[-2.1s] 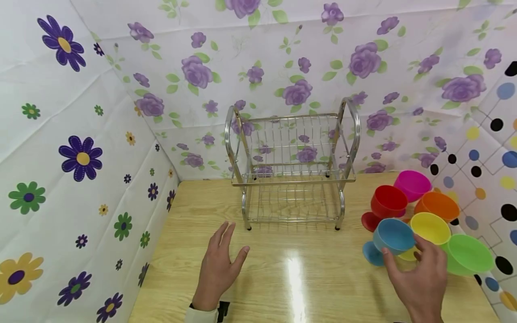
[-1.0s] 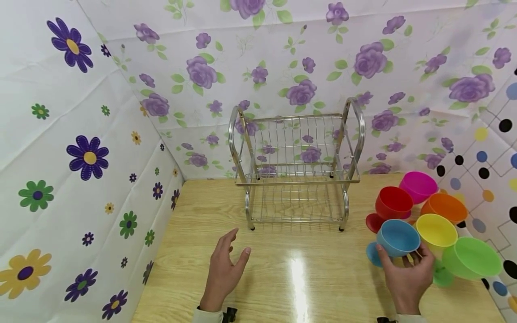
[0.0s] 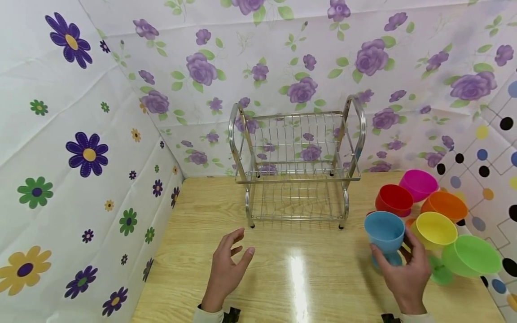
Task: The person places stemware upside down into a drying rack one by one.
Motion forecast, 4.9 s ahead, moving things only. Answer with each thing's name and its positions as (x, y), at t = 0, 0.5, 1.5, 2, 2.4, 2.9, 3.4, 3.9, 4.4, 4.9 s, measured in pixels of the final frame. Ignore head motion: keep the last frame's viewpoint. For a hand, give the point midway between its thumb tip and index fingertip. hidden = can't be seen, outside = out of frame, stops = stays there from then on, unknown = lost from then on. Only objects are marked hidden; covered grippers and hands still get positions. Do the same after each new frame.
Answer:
blue plastic goblet: (385, 239) (374, 235) (346, 243) (335, 248) (326, 254) (320, 259) (320, 258) (319, 250) (315, 238) (315, 241)
left hand: (247, 235) (252, 235) (271, 238) (285, 242) (294, 246) (302, 251) (302, 252) (296, 246) (287, 240) (285, 243)
right hand: (382, 233) (368, 232) (339, 243) (325, 250) (317, 255) (308, 261) (305, 261) (318, 258) (330, 249) (327, 242)

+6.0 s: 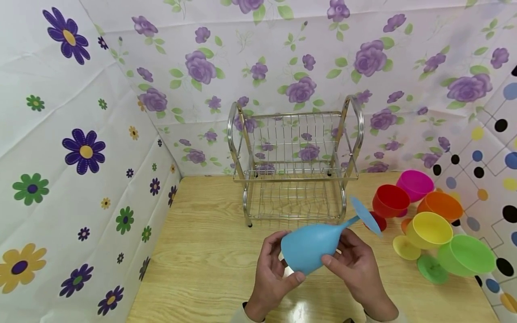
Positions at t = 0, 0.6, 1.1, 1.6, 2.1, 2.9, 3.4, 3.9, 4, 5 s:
blue plastic goblet: (318, 244) (321, 230) (315, 207) (301, 181) (281, 157) (260, 140) (258, 146) stops
left hand: (290, 245) (273, 237) (256, 221) (246, 213) (242, 205) (241, 201) stops
right hand: (320, 238) (324, 223) (319, 201) (303, 178) (279, 157) (257, 139) (255, 144) (254, 147) (255, 147) (292, 143)

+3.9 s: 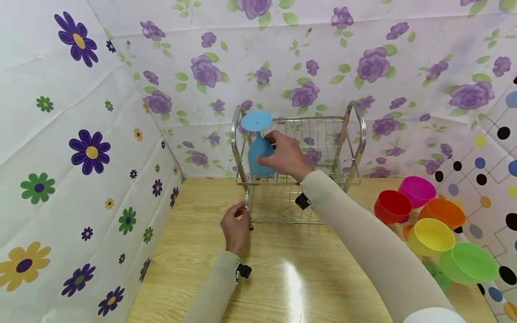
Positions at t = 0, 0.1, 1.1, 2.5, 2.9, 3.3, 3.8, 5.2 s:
green plastic goblet: (463, 266) (463, 266) (463, 266) (463, 266) (463, 266) (463, 266) (463, 266) (477, 269)
right hand: (257, 150) (258, 150) (295, 146) (441, 229) (467, 243) (494, 257) (498, 267) (483, 268)

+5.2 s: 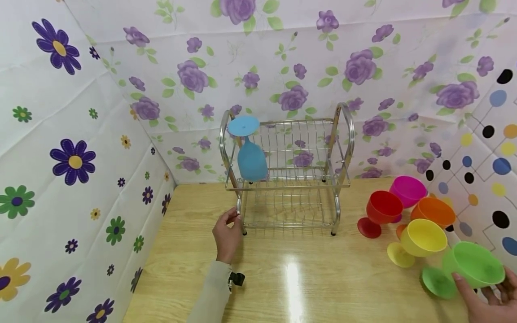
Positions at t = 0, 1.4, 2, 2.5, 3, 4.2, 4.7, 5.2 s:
green plastic goblet: (464, 270) (418, 260) (381, 252) (349, 243) (330, 244) (319, 249) (318, 247) (314, 243)
left hand: (237, 210) (247, 219) (255, 228) (271, 232) (284, 237) (297, 240) (296, 240) (288, 241)
right hand: (474, 266) (417, 249) (372, 245) (341, 240) (316, 241) (300, 252) (300, 253) (308, 251)

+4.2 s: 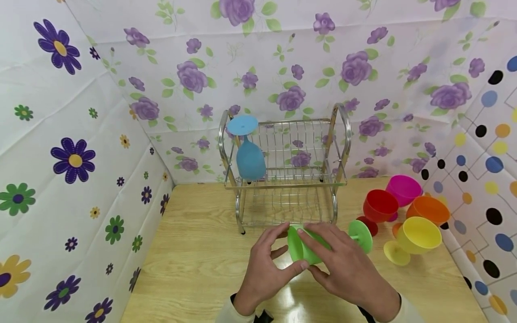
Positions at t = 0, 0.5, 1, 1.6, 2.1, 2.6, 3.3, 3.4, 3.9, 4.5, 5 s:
green plastic goblet: (317, 244) (316, 243) (312, 239) (308, 232) (303, 229) (307, 233) (315, 238) (316, 239) (315, 232) (313, 220) (307, 208)
left hand: (295, 237) (294, 237) (287, 238) (278, 235) (274, 235) (276, 239) (283, 243) (283, 243) (273, 237) (256, 226) (242, 219)
right hand: (299, 249) (298, 250) (306, 247) (318, 242) (314, 236) (314, 234) (315, 234) (315, 234) (316, 231) (314, 219) (309, 205)

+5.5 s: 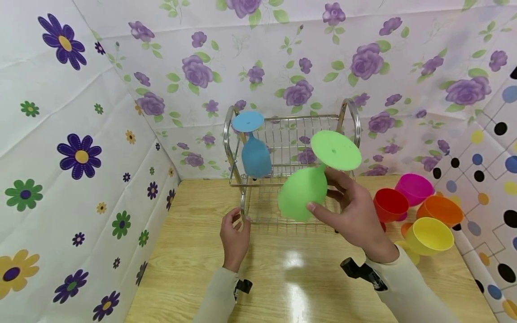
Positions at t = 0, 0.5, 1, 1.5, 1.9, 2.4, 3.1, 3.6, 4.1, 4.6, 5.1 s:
green plastic goblet: (309, 187) (304, 172) (298, 154) (293, 144) (291, 147) stops
right hand: (310, 185) (303, 171) (298, 152) (291, 141) (289, 147) (286, 151) (288, 147) (303, 143) (340, 159) (367, 181) (387, 198)

